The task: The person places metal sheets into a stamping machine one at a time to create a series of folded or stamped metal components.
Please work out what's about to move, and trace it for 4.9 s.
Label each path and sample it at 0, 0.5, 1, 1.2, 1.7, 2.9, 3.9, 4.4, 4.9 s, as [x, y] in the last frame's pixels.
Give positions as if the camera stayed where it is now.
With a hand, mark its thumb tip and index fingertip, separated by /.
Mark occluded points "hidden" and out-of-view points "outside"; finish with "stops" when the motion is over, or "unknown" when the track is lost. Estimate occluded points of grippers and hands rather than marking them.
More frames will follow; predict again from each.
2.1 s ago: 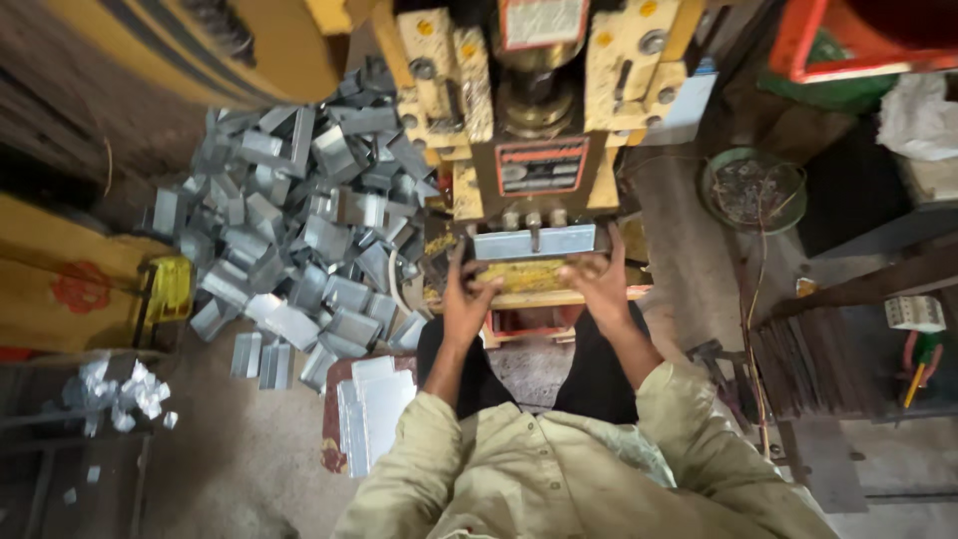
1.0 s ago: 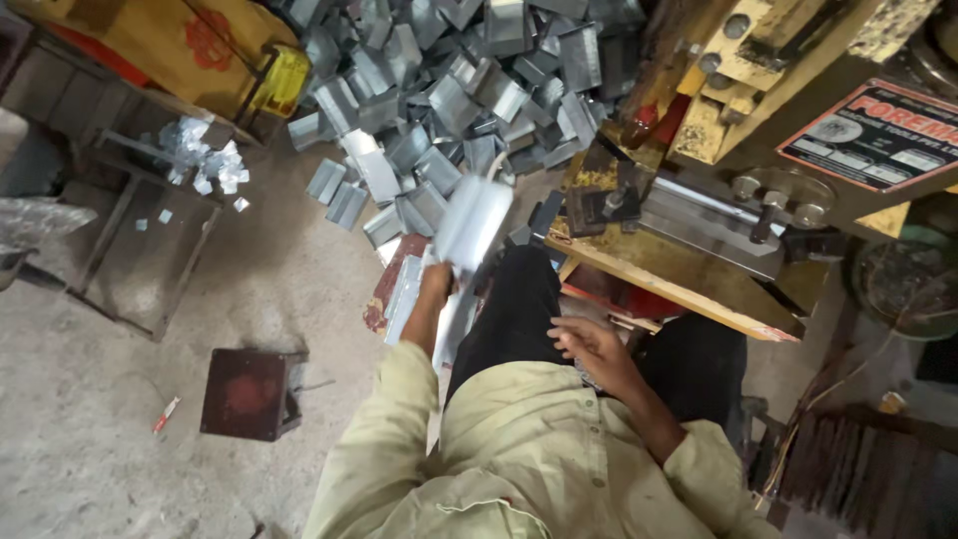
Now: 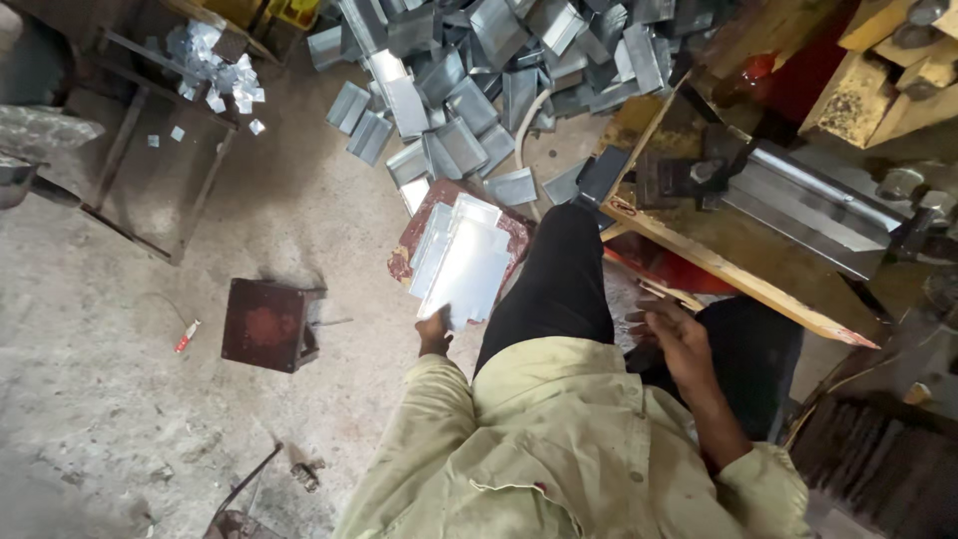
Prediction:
notched metal sheet: [467, 266] [467, 199] [730, 265] [775, 282] [781, 260] [755, 294] [795, 258] [823, 258] [826, 271]
left hand: [450, 291]/[428, 303] [451, 235]/[448, 211] [655, 350]/[701, 333] [674, 315]/[670, 273] [643, 228]/[652, 256] [672, 319]/[682, 292] [636, 217]/[644, 250] [645, 217]/[690, 255] [670, 258]/[671, 253]
right hand: [652, 315]/[640, 305] [649, 313]/[638, 303] [723, 319]/[727, 285] [752, 330]/[786, 304] [783, 305]/[811, 278] [686, 434]/[654, 412] [849, 324]/[776, 290] [803, 285]/[822, 258] [747, 313]/[722, 295]

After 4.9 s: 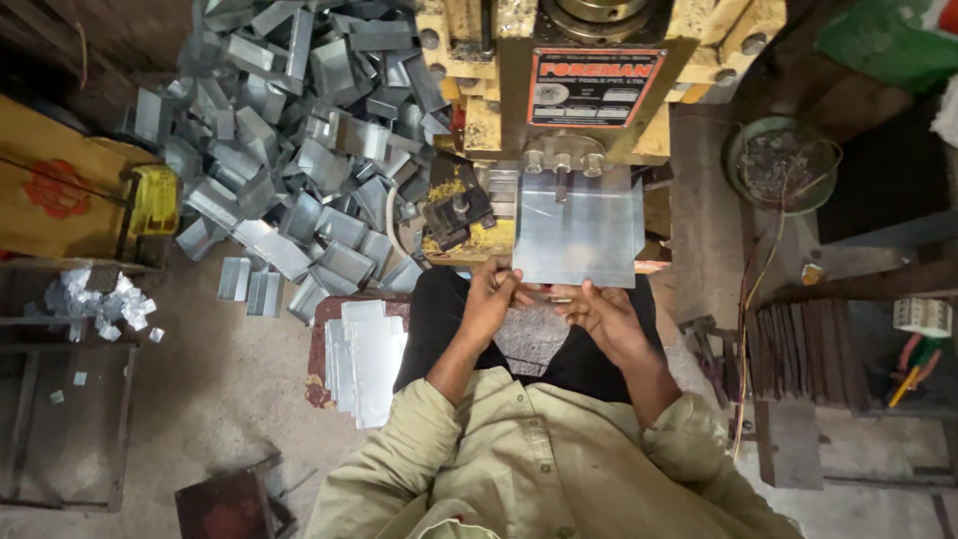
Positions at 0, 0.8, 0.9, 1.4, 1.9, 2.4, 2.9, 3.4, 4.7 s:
notched metal sheet: [578, 229] [561, 216] [561, 216] [566, 263] [552, 215] [559, 211] [557, 215] [453, 290] hidden
left hand: [517, 271]/[520, 267] [528, 310]/[536, 304] [536, 284]/[539, 272] [521, 279]/[525, 294] [519, 268]/[491, 228] [508, 243]/[492, 211] [503, 255]/[485, 226] [426, 301]/[432, 309] [357, 390]/[361, 405]
right hand: [589, 285]/[569, 280] [571, 276]/[556, 275] [584, 277]/[566, 275] [647, 254]/[605, 240] [580, 268]/[607, 219] [588, 248]/[618, 208] [620, 240]/[608, 219] [532, 313]/[526, 274] [530, 336]/[520, 328]

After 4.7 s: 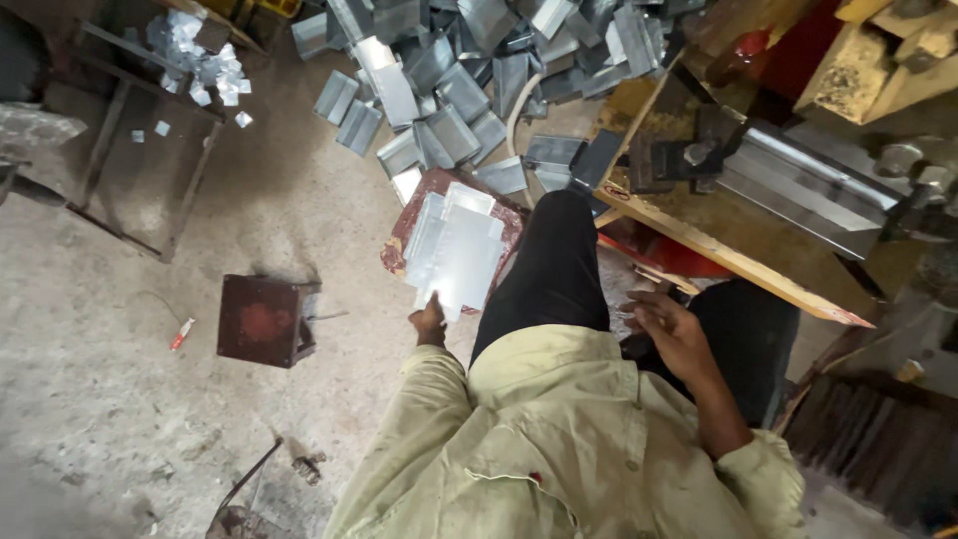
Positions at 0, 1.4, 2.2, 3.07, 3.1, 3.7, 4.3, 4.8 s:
notched metal sheet: [461, 255] [753, 245] [780, 238] [773, 270] [772, 270] [798, 243] [847, 261] [818, 238]
left hand: [437, 275]/[430, 287] [650, 235]/[647, 244] [628, 208]/[661, 217] [661, 252]/[667, 248] [661, 252]/[666, 250] [653, 222]/[661, 237] [682, 235]/[699, 266] [681, 242]/[689, 222]
right hand: [641, 313]/[631, 298] [771, 295]/[809, 268] [877, 272]/[833, 239] [814, 316]/[769, 299] [809, 315]/[759, 298] [863, 298]/[783, 272] [843, 282]/[845, 254] [743, 279]/[717, 275]

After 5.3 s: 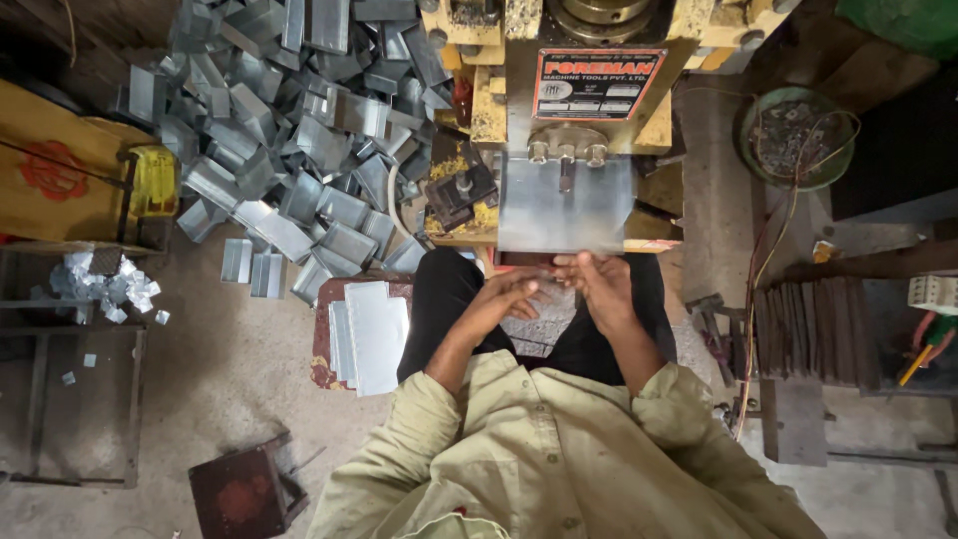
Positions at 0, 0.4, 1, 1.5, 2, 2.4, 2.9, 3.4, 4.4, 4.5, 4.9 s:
notched metal sheet: [564, 205] [564, 205] [568, 198] [561, 182] [572, 173] [539, 251] [338, 227] hidden hidden hidden hidden
notched metal sheet: [376, 337] [376, 337] [376, 337] [376, 337] [376, 337] [376, 337] [376, 337] [376, 337] [331, 276] [353, 237] [542, 242]
left hand: [534, 281]/[545, 271] [558, 213]/[568, 243] [533, 255]/[505, 208] [513, 223]/[491, 197] [528, 220]/[502, 174] [484, 272]/[484, 268] [339, 262]/[346, 260] [318, 294]/[310, 292] [341, 317]/[330, 296] [360, 321]/[359, 292] [505, 334]/[536, 290]
right hand: [584, 253]/[569, 246] [634, 245]/[587, 251] [598, 253]/[630, 197] [591, 224]/[626, 184] [625, 213]/[630, 183] [609, 263]/[632, 233] [507, 318]/[496, 309] [539, 310]/[530, 303] [531, 314]/[523, 307] [535, 310]/[524, 305] [575, 276]/[571, 251]

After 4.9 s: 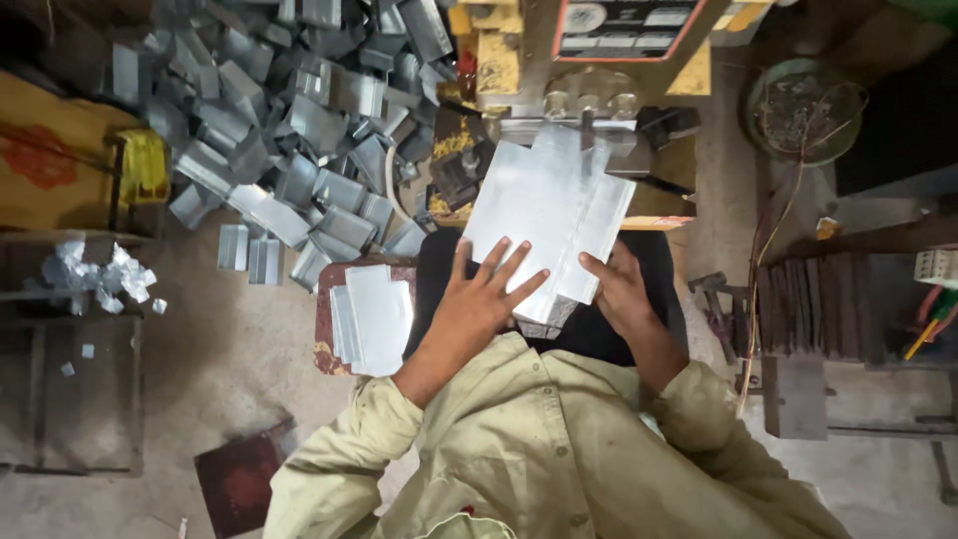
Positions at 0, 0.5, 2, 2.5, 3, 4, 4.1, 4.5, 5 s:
notched metal sheet: [548, 222] [561, 208] [571, 199] [564, 183] [567, 184] [568, 166] stops
left hand: [513, 316]/[544, 271] [490, 239]/[502, 236] [542, 241]/[530, 215] [497, 225]/[501, 207] [469, 209]/[508, 224] [526, 217]/[513, 181] [521, 222]/[507, 186] [543, 261]/[548, 257] [557, 197]/[572, 211]
right hand: [582, 256]/[578, 230] [623, 238]/[638, 203] [632, 299]/[612, 306] [640, 235]/[632, 208] [678, 207]/[629, 208] [584, 220]/[562, 225] [582, 220]/[562, 226] [582, 225]/[557, 230] [653, 216]/[598, 228]

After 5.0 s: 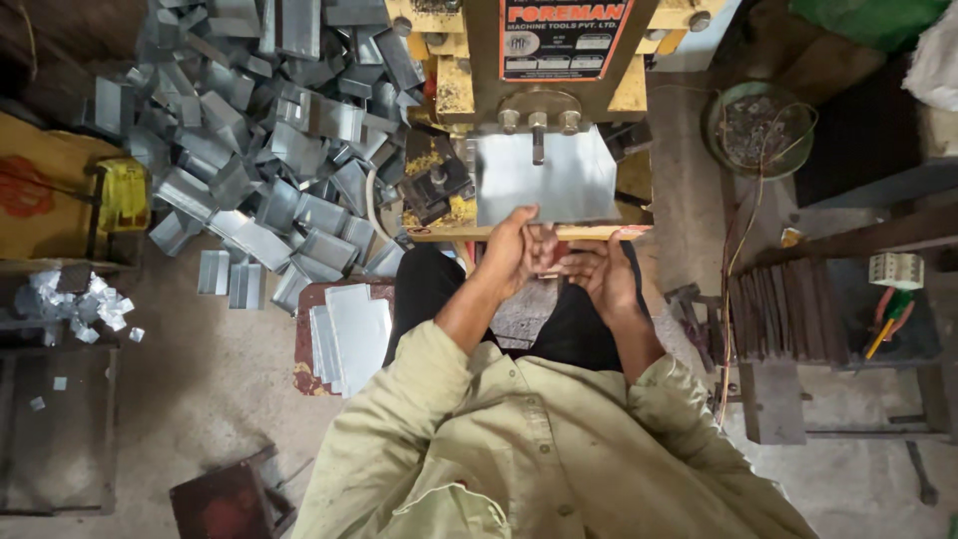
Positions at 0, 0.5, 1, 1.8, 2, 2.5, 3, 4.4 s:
notched metal sheet: [545, 178] [548, 193] [535, 173] [542, 172] [546, 221] [415, 296] [221, 114] hidden
notched metal sheet: [359, 338] [359, 338] [359, 338] [359, 338] [359, 338] [359, 338] [359, 338] [297, 284]
left hand: [528, 211]/[542, 224] [483, 240]/[484, 208] [491, 217]/[470, 186] [493, 225]/[471, 187] [470, 258]/[486, 250] [383, 314]/[394, 327] [198, 180]/[249, 152] [323, 314]/[308, 293]
right hand: [618, 227]/[568, 240] [585, 237]/[618, 195] [561, 213]/[597, 183] [602, 201]/[603, 181] [604, 220]/[601, 214] [487, 307]/[472, 285] [519, 301]/[512, 291] [510, 320]/[503, 314]

